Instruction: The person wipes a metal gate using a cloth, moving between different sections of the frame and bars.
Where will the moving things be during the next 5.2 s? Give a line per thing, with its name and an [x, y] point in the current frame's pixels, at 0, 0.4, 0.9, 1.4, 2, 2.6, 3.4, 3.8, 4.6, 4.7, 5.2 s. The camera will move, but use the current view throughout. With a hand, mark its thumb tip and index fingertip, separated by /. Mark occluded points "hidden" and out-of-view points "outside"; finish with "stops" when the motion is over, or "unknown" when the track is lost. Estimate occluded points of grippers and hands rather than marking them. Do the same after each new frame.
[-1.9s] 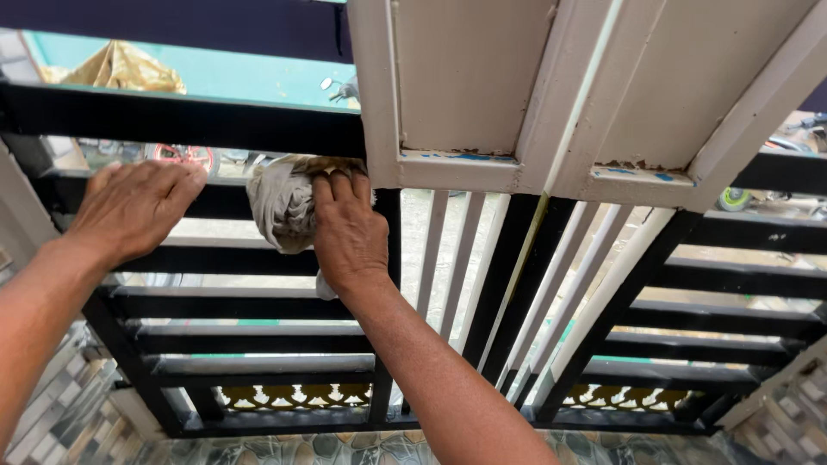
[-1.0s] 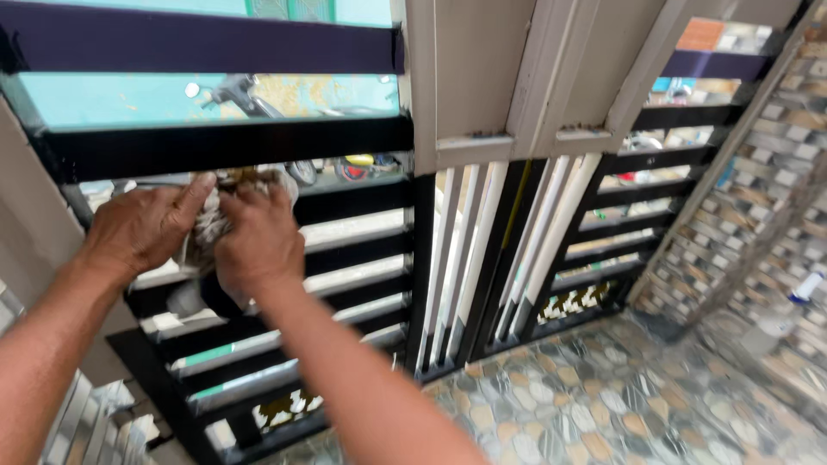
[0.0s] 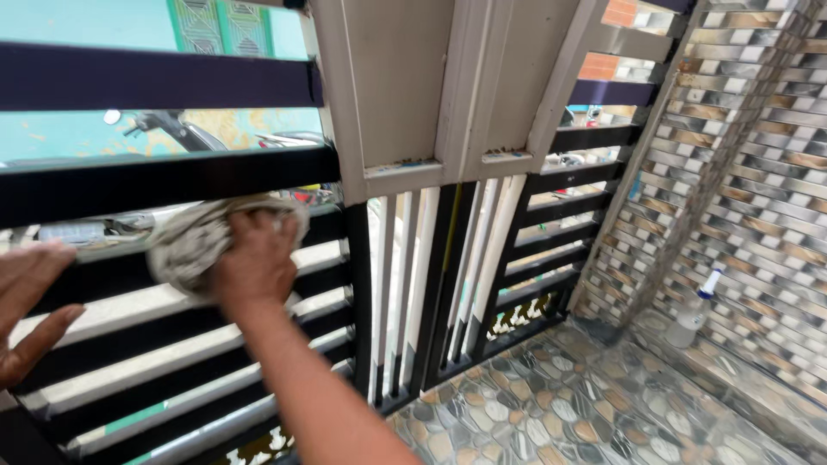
off-white cloth with navy trim: [207, 245] [215, 246] [173, 267] [63, 313] [162, 336] [154, 334] [291, 285] [200, 387] [249, 312] [179, 322] [128, 336]
left hand: [85, 307]/[66, 256] [46, 296]/[32, 242] [2, 299]/outside outside [7, 319]/outside [132, 315]/[118, 326] [121, 320]/[107, 319] [121, 315]/[114, 313] [128, 320]/[118, 320] [119, 311]/[114, 321] [101, 299]/[95, 319]
right hand: [221, 251]/[216, 223] [259, 249]/[240, 222] [205, 277]/[198, 252] [116, 332]/[102, 311] [192, 335]/[196, 307] [148, 356]/[172, 306] [256, 314]/[263, 290] [228, 314]/[227, 310] [195, 321]/[199, 293] [151, 349]/[140, 317] [139, 339]/[140, 313]

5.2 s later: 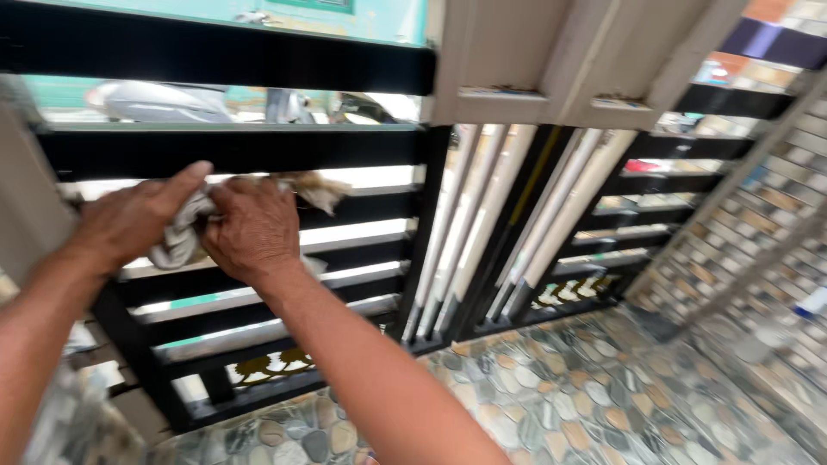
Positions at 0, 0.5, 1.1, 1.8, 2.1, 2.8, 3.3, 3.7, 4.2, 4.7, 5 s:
off-white cloth with navy trim: [213, 217] [275, 225] [300, 225] [372, 230] [240, 254] [221, 272] [248, 263] [256, 263] [260, 269] [282, 251] [210, 285]
left hand: [194, 178]/[186, 200] [207, 188]/[188, 219] [207, 205]/[200, 205] [204, 210]/[209, 198] [195, 208]/[191, 181] [204, 254]/[178, 186] [213, 251]/[188, 195] [227, 247]/[199, 200] [222, 238]/[190, 196] [177, 300]/[175, 259] [192, 282]/[180, 259]
right hand: [223, 222]/[225, 199] [209, 239]/[220, 197] [312, 227]/[319, 196] [356, 250]/[368, 213] [218, 285]/[211, 249] [245, 283]/[233, 243] [260, 276]/[240, 253] [257, 274]/[244, 250] [276, 289]/[249, 255] [285, 267]/[274, 236] [234, 294]/[212, 268]

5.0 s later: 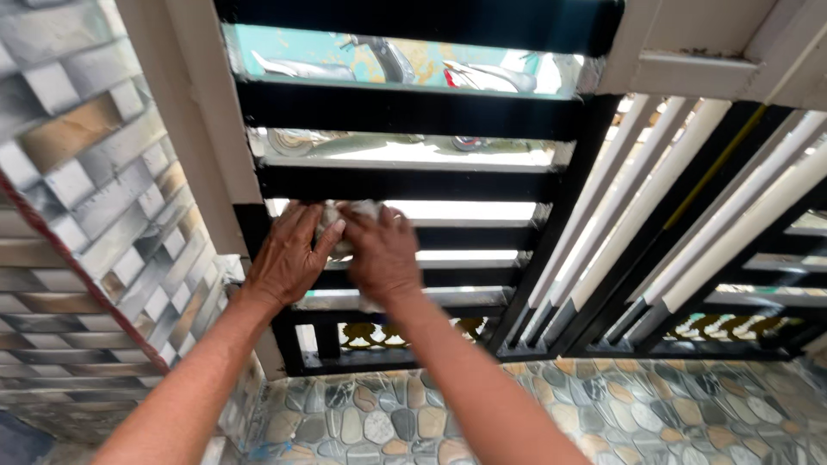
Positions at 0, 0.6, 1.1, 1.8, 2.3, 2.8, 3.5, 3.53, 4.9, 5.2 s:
off-white cloth with navy trim: [349, 230] [392, 227] [501, 223] [384, 230] [495, 262] [383, 286] [459, 263] [472, 267] [428, 299] [486, 289]
left hand: [338, 221]/[328, 201] [346, 200]/[334, 195] [337, 181]/[330, 198] [359, 187]/[340, 198] [362, 234]/[339, 185] [339, 235]/[336, 204] [342, 268]/[335, 242] [346, 268]/[338, 242] [386, 271]/[378, 249] [372, 311]/[367, 282]
right hand: [367, 243]/[354, 214] [395, 236]/[386, 200] [485, 236]/[483, 200] [358, 252]/[373, 210] [484, 274]/[496, 245] [396, 284]/[397, 245] [461, 271]/[469, 238] [476, 269]/[486, 238] [444, 298]/[458, 269] [450, 296]/[474, 276]

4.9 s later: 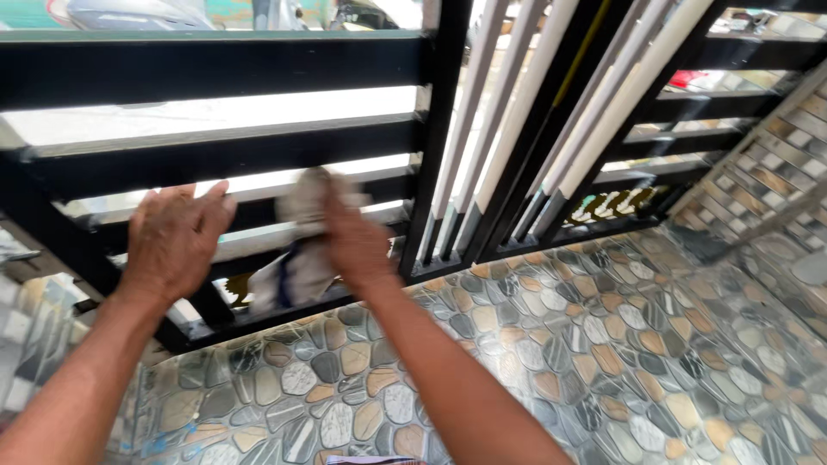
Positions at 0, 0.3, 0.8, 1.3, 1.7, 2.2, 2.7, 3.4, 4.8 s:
off-white cloth with navy trim: [305, 235] [372, 212] [345, 239] [280, 250] [245, 304] [294, 265] [302, 264] [278, 283] [302, 297]
left hand: [232, 208]/[222, 185] [228, 262]/[215, 229] [188, 258]/[179, 237] [218, 246]/[213, 229] [242, 265]/[213, 222] [246, 263]/[199, 226] [245, 254]/[207, 210] [243, 248]/[214, 230] [221, 284]/[201, 238]
right hand: [324, 231]/[333, 194] [334, 227]/[355, 199] [320, 234]/[325, 221] [274, 250]/[295, 238] [239, 272]/[217, 267] [309, 250]/[319, 244] [300, 268]/[312, 264] [275, 285]/[292, 280] [312, 300]/[304, 285]

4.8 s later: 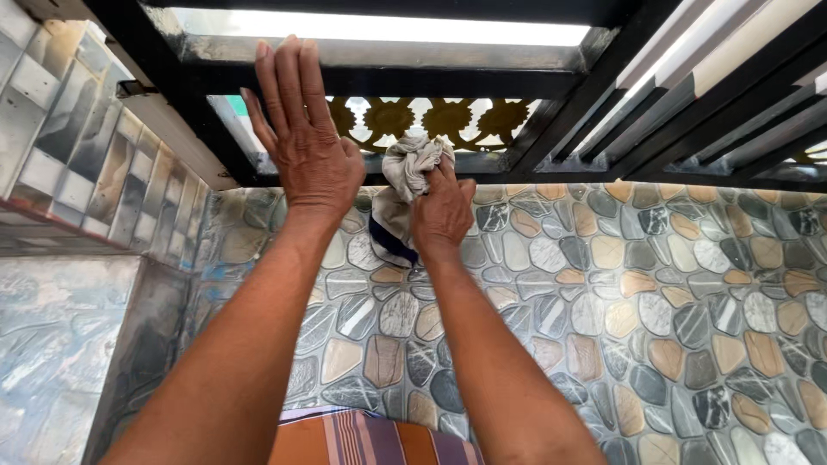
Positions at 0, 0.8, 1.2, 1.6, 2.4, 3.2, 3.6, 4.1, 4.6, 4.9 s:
off-white cloth with navy trim: [411, 181] [474, 181] [487, 149] [383, 133] [419, 127] [406, 139] [364, 136] [378, 150] [383, 156] [281, 136]
left hand: [323, 135]/[307, 55] [353, 135]/[315, 62] [338, 142]/[322, 59] [305, 144]/[319, 58] [292, 143]/[326, 61] [284, 162]/[339, 61] [301, 156]/[334, 61] [306, 158]/[328, 54] [288, 155]/[320, 56] [284, 163]/[263, 143]
right hand: [421, 189]/[416, 167] [462, 188]/[464, 170] [542, 146]/[536, 132] [414, 126]/[416, 120] [418, 130]/[419, 126] [462, 119]/[457, 125] [364, 134]/[369, 131] [388, 153]/[384, 159] [389, 173]/[388, 157] [297, 172]/[287, 151]

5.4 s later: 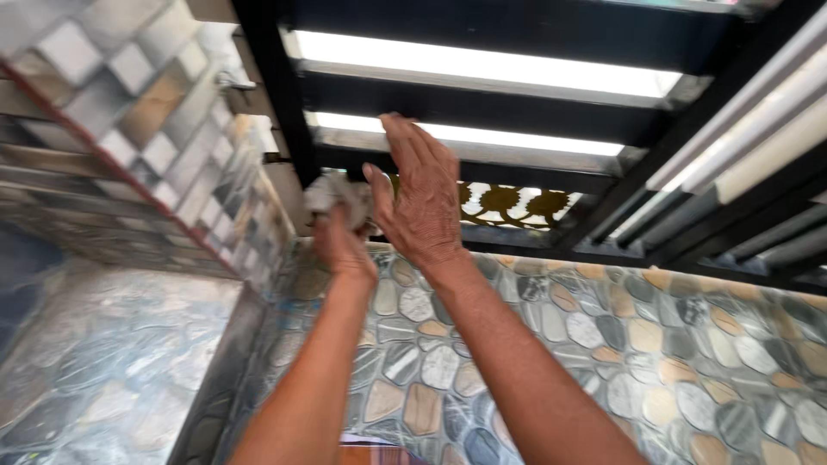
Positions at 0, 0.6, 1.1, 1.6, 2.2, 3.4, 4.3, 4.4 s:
off-white cloth with navy trim: [336, 201] [289, 208] [352, 186] [608, 176] [586, 198] [492, 237] [559, 244] [597, 239]
left hand: [338, 204]/[334, 196] [302, 215]/[288, 208] [361, 218]/[370, 210] [497, 181]/[500, 174] [562, 189]/[554, 153] [588, 207]/[583, 165] [596, 215]/[596, 179] [598, 215]/[598, 178]
right hand: [374, 172]/[386, 127] [344, 212]/[371, 145] [369, 194]/[375, 149] [579, 197]/[614, 177] [577, 238]/[590, 214] [509, 236]/[512, 240] [582, 233]/[583, 234] [618, 233]/[621, 228]

